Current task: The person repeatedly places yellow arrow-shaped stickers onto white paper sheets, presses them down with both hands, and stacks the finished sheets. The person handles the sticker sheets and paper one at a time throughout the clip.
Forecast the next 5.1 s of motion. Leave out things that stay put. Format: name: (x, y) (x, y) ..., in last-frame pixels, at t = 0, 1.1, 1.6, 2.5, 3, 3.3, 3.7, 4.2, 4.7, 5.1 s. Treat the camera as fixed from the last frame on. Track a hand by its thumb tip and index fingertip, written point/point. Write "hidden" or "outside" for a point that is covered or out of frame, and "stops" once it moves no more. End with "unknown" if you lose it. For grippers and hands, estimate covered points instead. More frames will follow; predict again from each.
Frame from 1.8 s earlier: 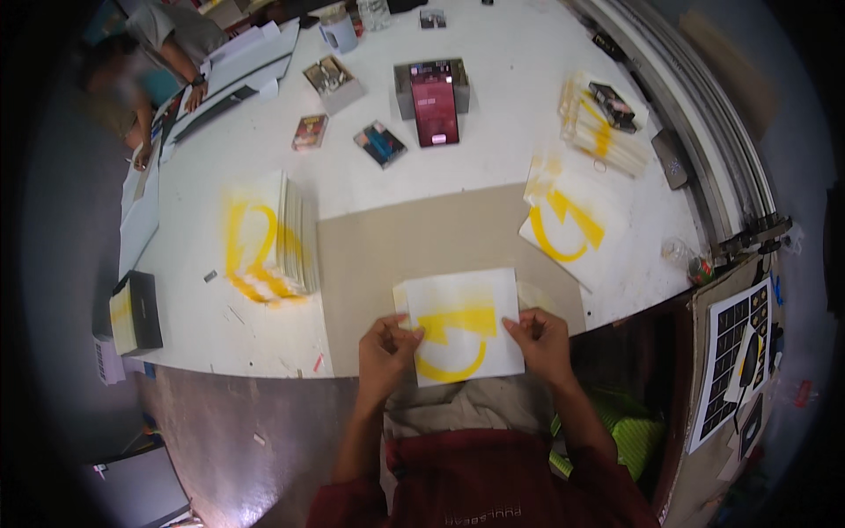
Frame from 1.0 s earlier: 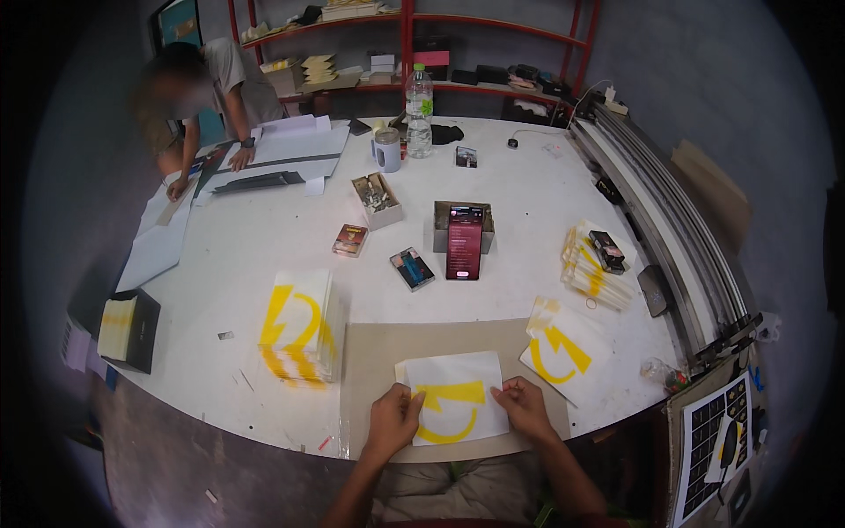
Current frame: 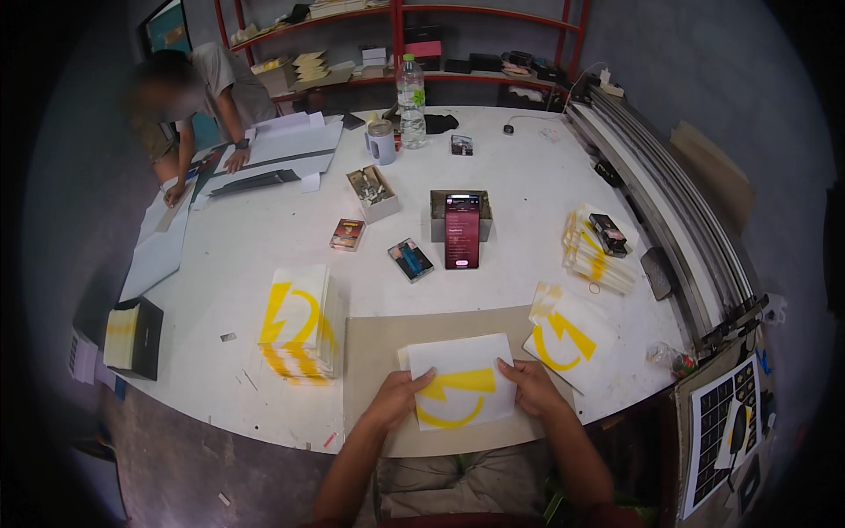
white paper bag with yellow lightning logo: (461, 381) (465, 364) (459, 345) (462, 354) (449, 340) (451, 347) (448, 354) (453, 358) (457, 360) (460, 374)
left hand: (431, 370)/(442, 376) (432, 354)/(442, 347) (443, 369)/(427, 336) (437, 381)/(428, 358) (447, 391)/(452, 374) (439, 393)/(449, 380) (457, 412)/(450, 387) (443, 428)/(422, 395) (452, 420)/(428, 395) (470, 416)/(465, 397)
right hand: (500, 362)/(488, 370) (493, 392)/(494, 368) (495, 358)/(502, 349) (490, 375)/(494, 362) (481, 361)/(492, 348) (487, 389)/(485, 377) (482, 400)/(481, 386) (477, 411)/(476, 388) (498, 410)/(500, 388) (512, 383)/(533, 352)

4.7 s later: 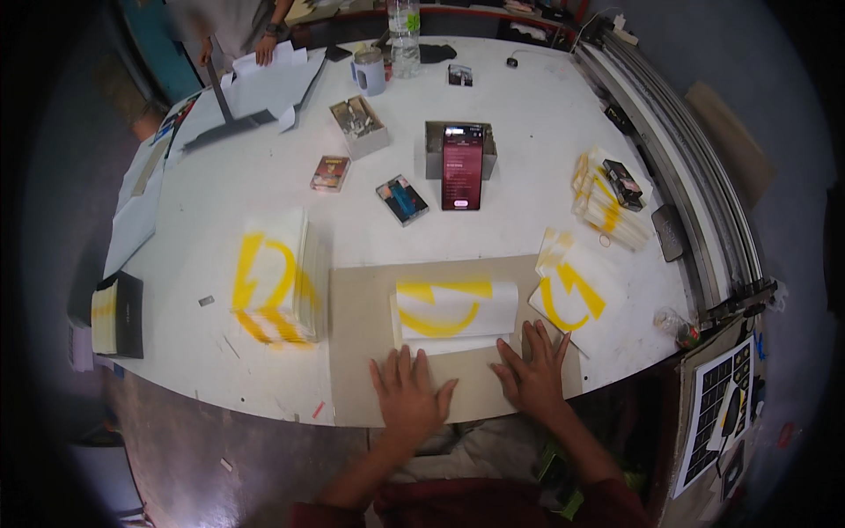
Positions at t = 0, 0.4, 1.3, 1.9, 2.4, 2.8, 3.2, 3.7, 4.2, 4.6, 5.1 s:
white paper bag with yellow lightning logo: (454, 314) (458, 330) (454, 326) (449, 325) (449, 323) (450, 329) (447, 339) stops
left hand: (449, 382)/(423, 354) (469, 378)/(463, 356) (453, 378)/(451, 323) (438, 383)/(430, 289) (428, 379)/(422, 286) (452, 364)/(453, 338) (455, 391)/(451, 361) (450, 390)/(447, 363) (449, 391)/(447, 367) (448, 391)/(447, 366) (462, 395)/(448, 365)
right hand: (498, 370)/(501, 346) (516, 343)/(539, 309) (481, 368)/(477, 318) (455, 381)/(441, 296) (473, 368)/(474, 294) (473, 364)/(474, 341) (469, 385)/(470, 363) (469, 390)/(473, 363) (468, 392)/(473, 364) unknown

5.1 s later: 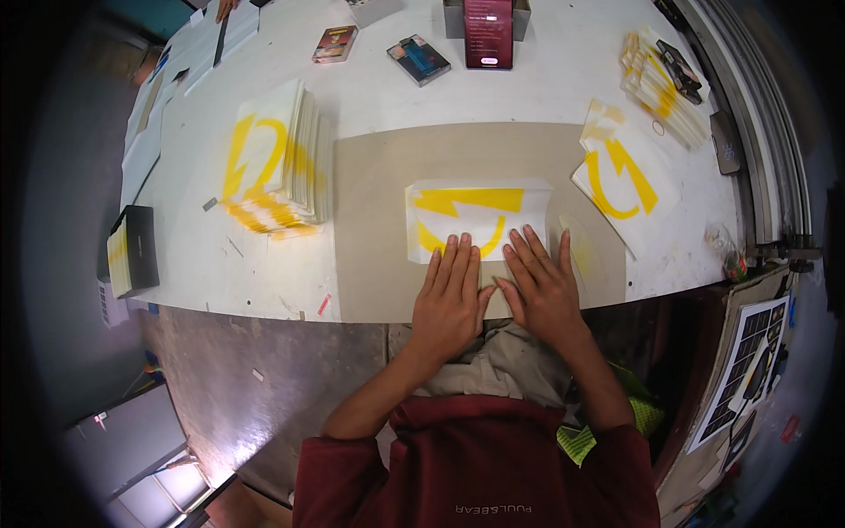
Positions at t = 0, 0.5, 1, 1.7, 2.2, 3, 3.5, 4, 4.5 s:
translucent yellowish plastic scraper: (578, 247) (578, 247) (578, 247) (578, 247) (554, 224) (517, 191) (528, 239) (459, 278) (502, 284)
left hand: (489, 288)/(474, 249) (465, 283)/(457, 242) (508, 288)/(496, 245) (483, 252)/(451, 189) (482, 249)/(435, 181) (489, 246)/(441, 190) (464, 209)/(457, 185) (465, 209)/(476, 184) (478, 250)/(492, 209)
right hand: (502, 282)/(507, 250) (497, 274)/(507, 237) (505, 247)/(533, 193) (484, 187)/(495, 167) (535, 229)/(566, 196) (515, 197)/(519, 184) (549, 258)/(547, 247) (465, 287)/(460, 280) (518, 293)/(512, 286)

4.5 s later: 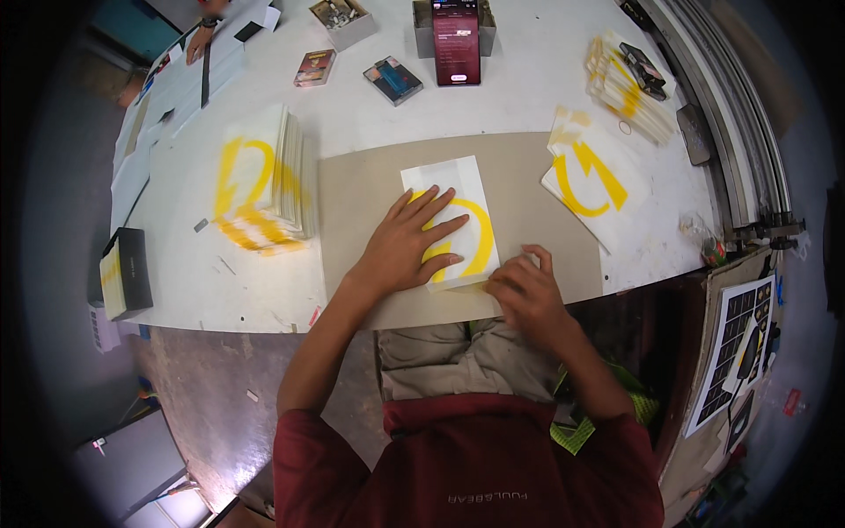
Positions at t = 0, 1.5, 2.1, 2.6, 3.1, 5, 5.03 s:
white paper bag with yellow lightning logo: (450, 222) (452, 244) (376, 203) (368, 195) (258, 151) (251, 165) (251, 165)
white paper bag with yellow lightning logo: (594, 181) (594, 181) (594, 181) (594, 181) (594, 181) (480, 267) (479, 264)
translucent yellowish plastic scraper: (481, 286) (552, 236) (551, 230) (557, 235) stops
left hand: (456, 256)/(467, 217) (469, 315)/(463, 307) (376, 233)/(356, 218) (374, 244)/(347, 225) (229, 165)/(220, 154) (409, 255)/(435, 249) (408, 255)/(434, 249)
right hand: (498, 295)/(491, 288) (498, 264)/(501, 259) (560, 252)/(566, 233) (566, 256)/(574, 239) (580, 253)/(586, 241) (528, 257)/(529, 245) (533, 257)/(535, 247)

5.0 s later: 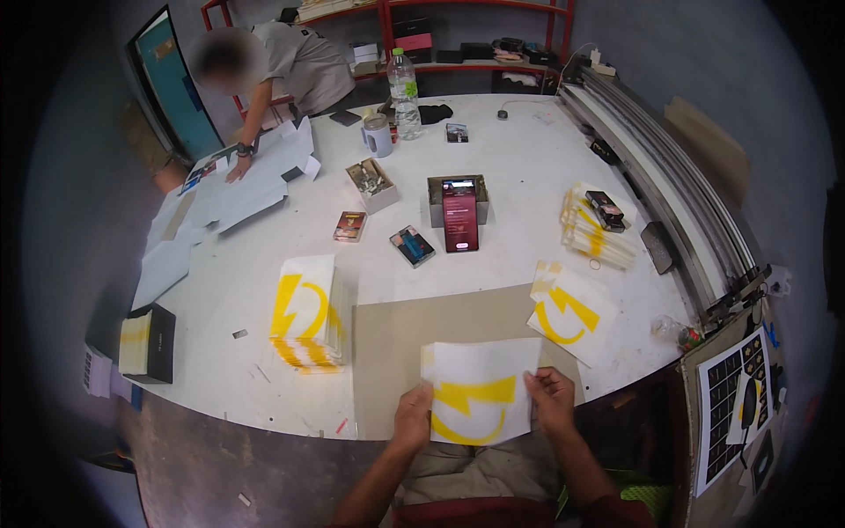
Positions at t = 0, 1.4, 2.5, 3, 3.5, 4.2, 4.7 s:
white paper bag with yellow lightning logo: (481, 392) (466, 391) (457, 351) (462, 363) stops
left hand: (423, 383)/(443, 380) (430, 371)/(443, 373) (460, 399)/(469, 382) (469, 423)/(465, 396) (447, 424)/(433, 394) (469, 407)/(467, 380) (448, 412)/(439, 347)
right hand: (524, 381)/(525, 374) (510, 368)/(497, 379) (504, 374)/(512, 358) (494, 414)/(497, 395) (508, 416)/(511, 391) (500, 319)/(506, 299) (493, 401)/(485, 340)

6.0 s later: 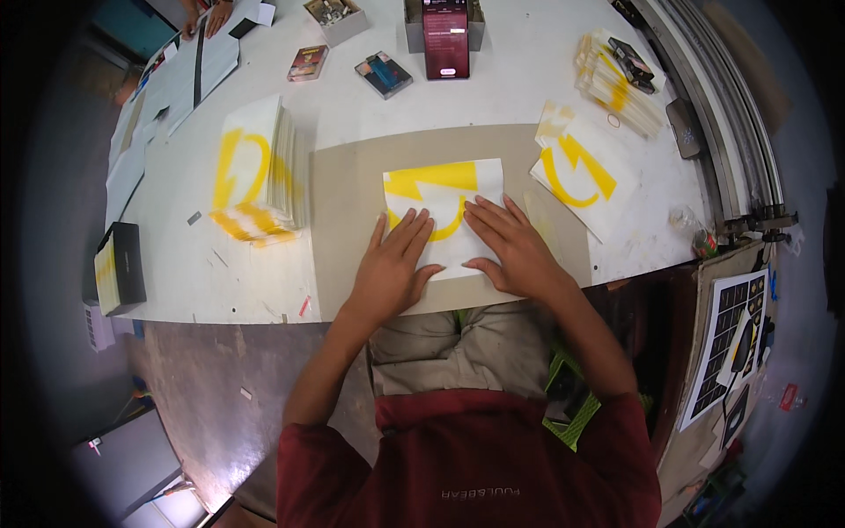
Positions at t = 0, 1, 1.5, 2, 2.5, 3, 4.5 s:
white paper bag with yellow lightning logo: (445, 219) (445, 234) (445, 235) (445, 236) (446, 236) (444, 233) (438, 238)
left hand: (434, 265)/(430, 223) (443, 291)/(439, 262) (443, 292)/(439, 262) (462, 297)/(441, 261) (450, 300)/(431, 260) (459, 293)/(439, 253) (450, 286)/(452, 257)
right hand: (471, 261)/(467, 219) (478, 285)/(474, 260) (479, 285)/(474, 262) (480, 283)/(475, 261) (463, 287)/(461, 259) (498, 277)/(506, 247) (448, 219)/(441, 205)

